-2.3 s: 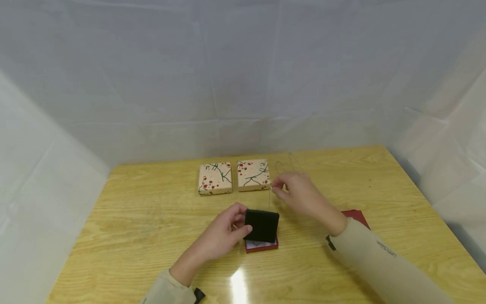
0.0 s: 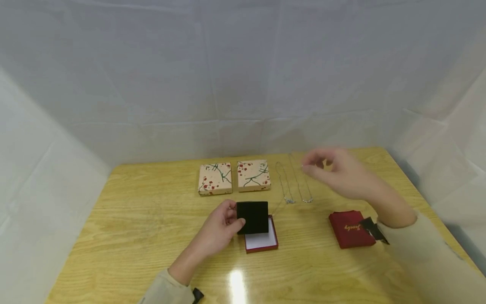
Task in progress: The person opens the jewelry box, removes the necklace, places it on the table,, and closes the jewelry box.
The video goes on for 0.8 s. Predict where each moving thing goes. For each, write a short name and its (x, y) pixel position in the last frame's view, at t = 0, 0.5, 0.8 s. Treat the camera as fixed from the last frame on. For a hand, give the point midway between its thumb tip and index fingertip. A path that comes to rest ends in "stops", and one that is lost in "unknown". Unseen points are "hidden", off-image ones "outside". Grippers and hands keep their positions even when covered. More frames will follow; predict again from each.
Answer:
thin silver necklace: (289, 190) (327, 179) (332, 171)
right hand: (294, 168) (318, 156) (324, 148)

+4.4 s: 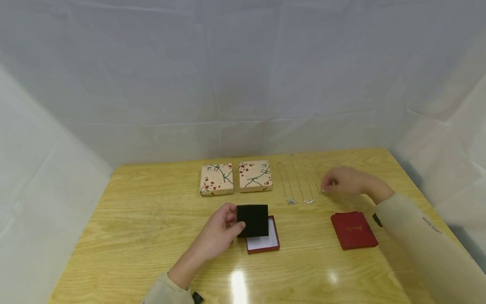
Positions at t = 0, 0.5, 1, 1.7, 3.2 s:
right hand: (314, 188) (314, 196) (315, 197) (315, 196) (276, 204)

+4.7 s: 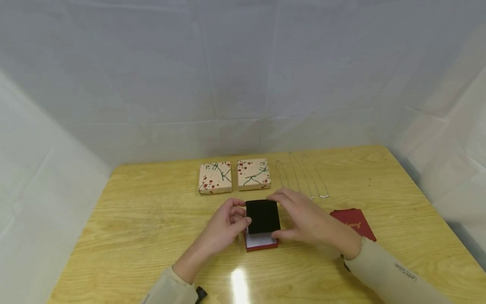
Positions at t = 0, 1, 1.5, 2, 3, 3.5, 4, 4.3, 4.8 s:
black foam insert: (263, 216) (272, 222) (273, 225) (271, 227) (262, 230) stops
left hand: (242, 210) (243, 223) (243, 227) stops
right hand: (262, 214) (269, 220) (270, 222) (267, 225) (259, 229) stops

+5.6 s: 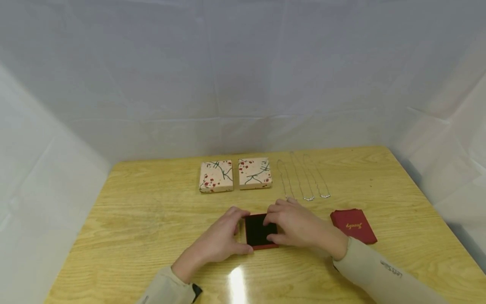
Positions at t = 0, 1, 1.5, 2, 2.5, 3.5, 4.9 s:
red jewelry box lid with gold lettering: (354, 226) (354, 226) (354, 226) (352, 226) (344, 220) (282, 220) (262, 229)
right hand: (259, 229) (306, 218) (332, 225) (339, 226) (330, 220) (272, 219) (255, 226)

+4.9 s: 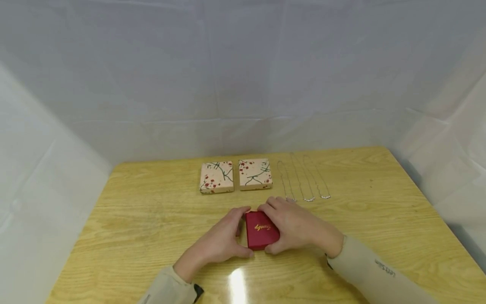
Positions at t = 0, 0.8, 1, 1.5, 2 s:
right hand: (255, 227) (266, 227) stops

